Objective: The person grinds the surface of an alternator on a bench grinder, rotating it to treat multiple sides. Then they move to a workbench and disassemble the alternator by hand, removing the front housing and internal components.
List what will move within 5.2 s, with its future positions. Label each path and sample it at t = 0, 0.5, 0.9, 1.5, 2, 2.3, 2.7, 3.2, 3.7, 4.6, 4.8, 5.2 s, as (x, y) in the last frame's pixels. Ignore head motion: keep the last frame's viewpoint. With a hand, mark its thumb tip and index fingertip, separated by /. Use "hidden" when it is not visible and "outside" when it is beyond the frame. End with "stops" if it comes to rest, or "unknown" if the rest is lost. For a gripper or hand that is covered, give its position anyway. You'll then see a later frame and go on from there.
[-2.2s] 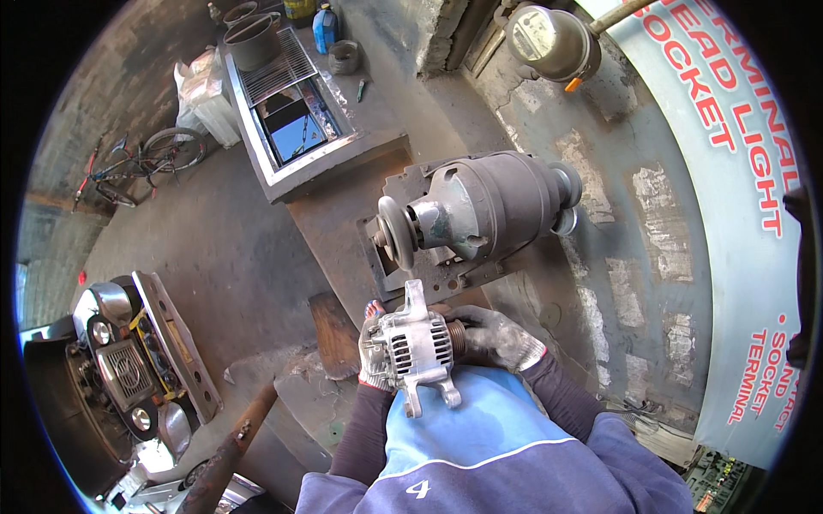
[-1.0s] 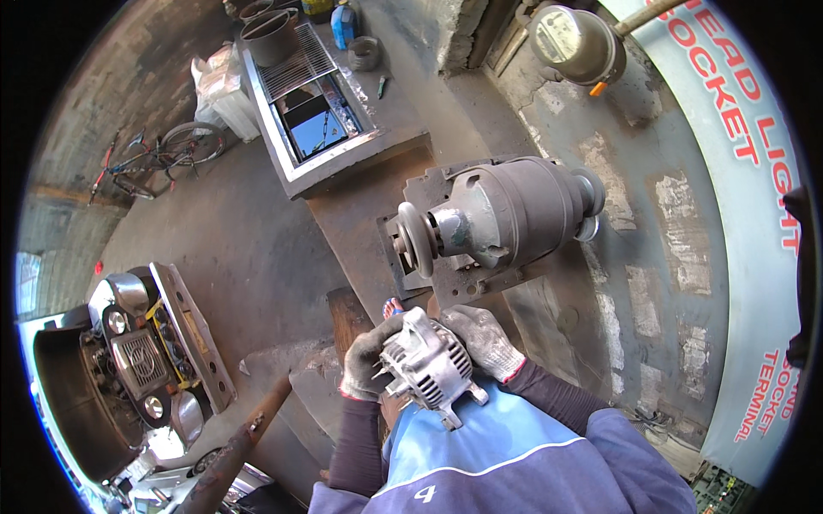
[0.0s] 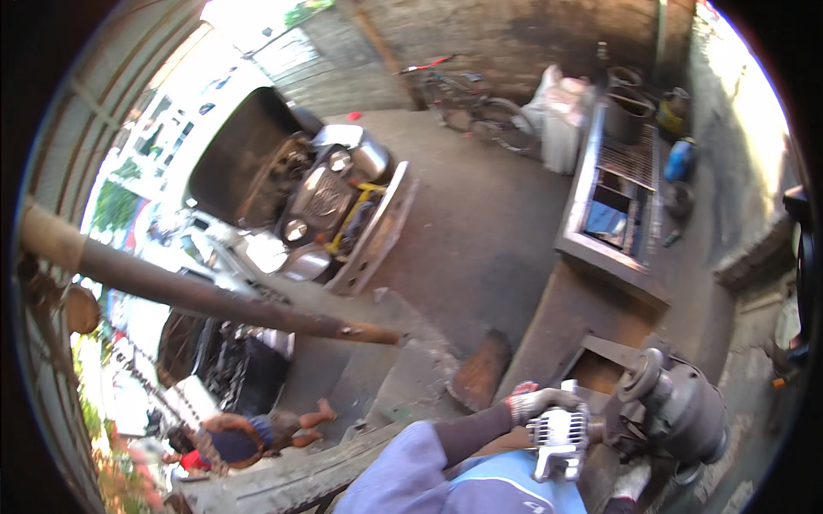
silver alternator: (561, 438) (563, 435) (525, 477) outside outside outside hidden hidden hidden hidden hidden hidden
left hand: (570, 404)/(579, 414) (551, 393)/(563, 396) (477, 467)/(508, 445) outside outside outside unknown
right hand: (617, 460)/(628, 452) (627, 439)/(634, 439) (592, 467)/(586, 460) outside outside outside unknown

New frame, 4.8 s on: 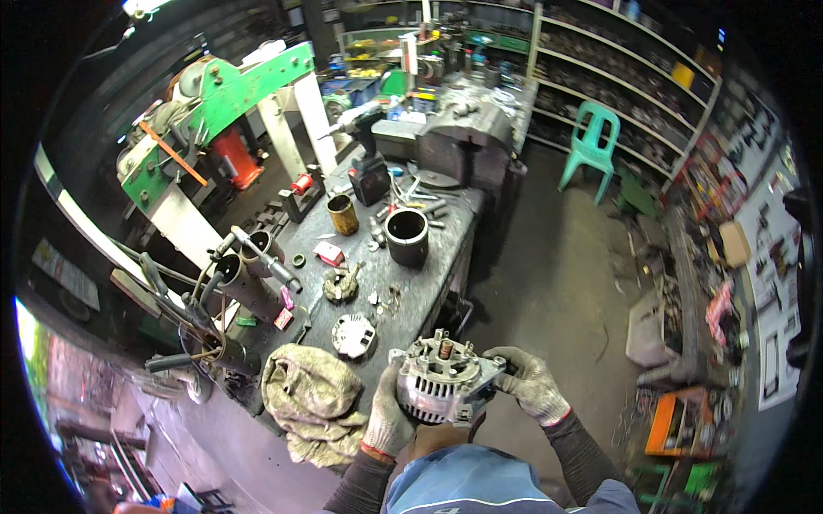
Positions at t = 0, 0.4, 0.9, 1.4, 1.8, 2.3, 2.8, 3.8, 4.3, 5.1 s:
silver alternator: (441, 380) (414, 260) (404, 245) (406, 244) (407, 239) (407, 233) (407, 235) (408, 232) stops
small piece of sandpaper: (464, 108) (464, 108) (464, 108) (464, 108) (464, 108) (463, 118) (443, 167) (414, 200) stops
left hand: (394, 359)/(427, 351) (372, 240)/(383, 245) (371, 230)/(370, 243) (365, 248)/(378, 263) (390, 250)/(382, 258) (385, 239)/(384, 249) (391, 248)/(387, 255) (385, 255)/(387, 257) (407, 248)/(383, 249) (401, 244)/(387, 245)
right hand: (490, 379)/(487, 355) (450, 264)/(443, 254) (441, 248)/(433, 249) (451, 235)/(440, 240) (459, 191)/(451, 193) (472, 113)/(465, 109) (453, 163)/(442, 165) (416, 204)/(416, 205) stops

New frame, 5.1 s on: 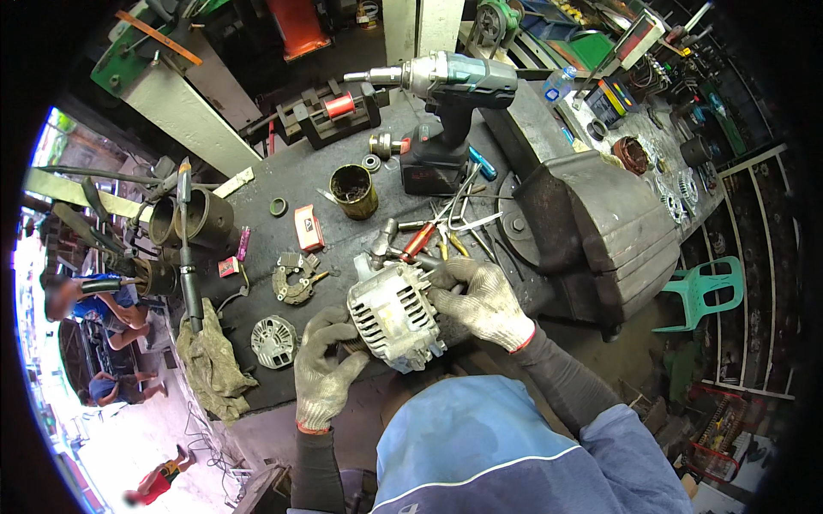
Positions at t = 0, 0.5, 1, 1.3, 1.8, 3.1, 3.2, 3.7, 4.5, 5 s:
silver alternator: (393, 315) (393, 317) (396, 315) (399, 314) (399, 314) (423, 334) (424, 333) (396, 325) stops
small piece of sandpaper: (437, 281) (443, 284) (448, 284) (454, 280) (453, 279) (489, 309) (488, 307) (453, 299) stops
left hand: (357, 339)/(348, 316) (358, 345)/(349, 312) (343, 339)/(342, 320) (367, 350)/(350, 316) (365, 354)/(343, 313) (360, 350)/(359, 332) (371, 357)/(353, 315) (367, 357)/(350, 318) (336, 319)/(349, 319) (373, 357)/(344, 316)
right hand: (434, 298)/(437, 290) (435, 301)/(437, 298) (438, 297)/(441, 293) (439, 296)/(443, 293) (436, 298)/(448, 295) (451, 317)/(456, 304) (448, 319)/(457, 307) (438, 311)/(440, 293) (444, 304)/(444, 296) (442, 305)/(439, 292)

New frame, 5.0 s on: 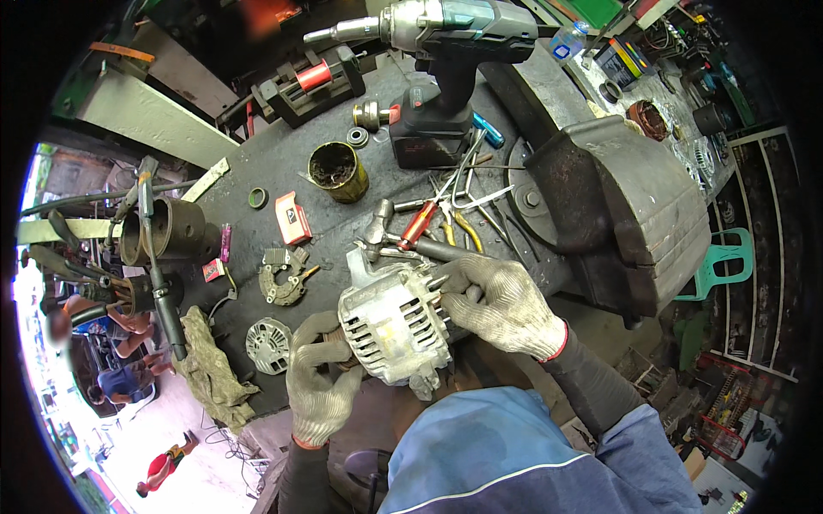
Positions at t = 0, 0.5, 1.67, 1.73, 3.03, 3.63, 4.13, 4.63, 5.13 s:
horseshoe-shaped rectifier with finned regulator: (284, 275) (284, 275) (284, 275) (284, 275) (284, 275) (282, 269) (280, 264) (272, 352) (320, 355)
left hand: (375, 366)/(337, 326) (365, 366)/(337, 324) (349, 368)/(351, 362) (352, 378)/(352, 371) (327, 247)/(340, 247) (308, 281)/(287, 270) (303, 273)/(276, 246) (207, 360)/(257, 293) (228, 351)/(294, 298)
right hand: (451, 303)/(446, 287) (449, 303)/(456, 295) (444, 307)/(446, 295) (444, 304)/(446, 294) (452, 271)/(442, 265) (487, 220)/(471, 226) (545, 292)/(529, 290) (525, 307)/(511, 301) (449, 356)/(432, 325)

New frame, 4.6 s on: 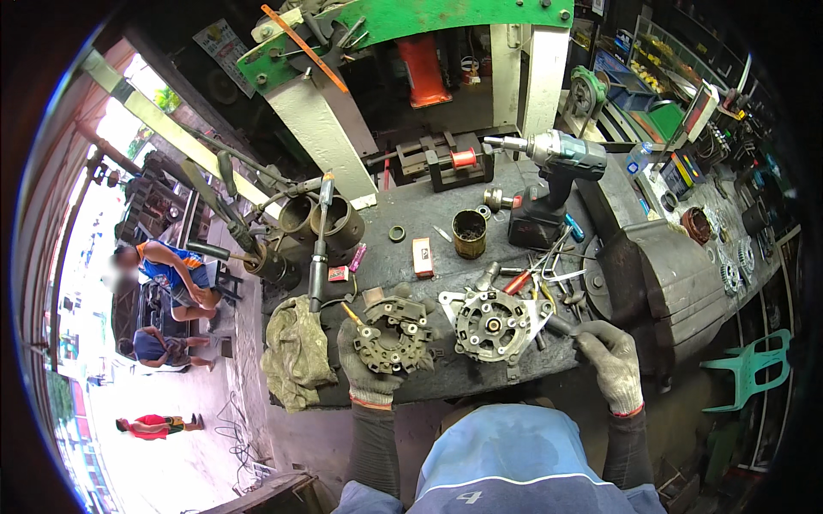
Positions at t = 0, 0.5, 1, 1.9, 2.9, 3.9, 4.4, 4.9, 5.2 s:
horseshoe-shaped rectifier with finned regulator: (392, 334) (447, 335) (514, 338) (578, 301) (489, 322) (488, 321) (484, 324) stops
left hand: (341, 318)/(398, 290) (383, 307)/(443, 289) (506, 364)/(516, 267) (462, 283)/(470, 275) (456, 355)/(446, 317) (462, 356)/(445, 323) (452, 359)/(436, 333) (446, 354)/(432, 334) (448, 348)/(433, 328)
right hand: (581, 339)/(572, 337) (534, 341)/(527, 322) (542, 337)/(530, 297) (613, 301)/(598, 278) (519, 328)/(513, 285) (517, 328)/(508, 279) (508, 324)/(500, 285) (505, 328)/(500, 285) (509, 329)/(503, 279)

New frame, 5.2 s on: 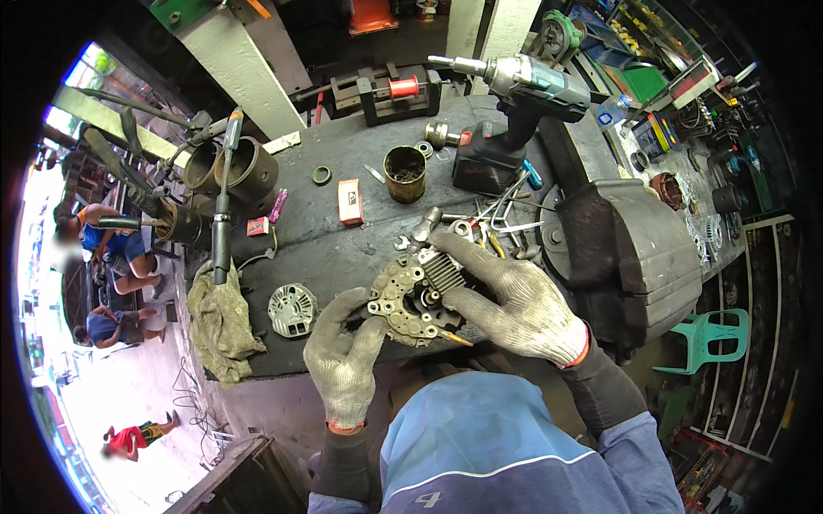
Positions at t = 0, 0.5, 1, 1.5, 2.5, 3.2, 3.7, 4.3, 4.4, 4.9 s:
horseshoe-shaped rectifier with finned regulator: (415, 296) (424, 295) (433, 293) (434, 293) (434, 295) (435, 299) stops
left hand: (377, 319)/(358, 294) (383, 306)/(369, 284) (391, 300)/(381, 278) (390, 297)/(381, 278) (386, 300)/(379, 280) (387, 301)/(382, 281) (388, 301)/(383, 281) (384, 306)/(376, 283) (378, 310)/(362, 275) (422, 343)/(399, 275)
right hand: (451, 302)/(444, 236) (464, 304)/(463, 242) (472, 302)/(475, 246) (475, 307)/(478, 251) (470, 314)/(475, 259) (468, 325)/(478, 266) (468, 321)/(477, 265) (460, 341)/(475, 265) (451, 362)/(468, 262) (440, 350)/(442, 251)

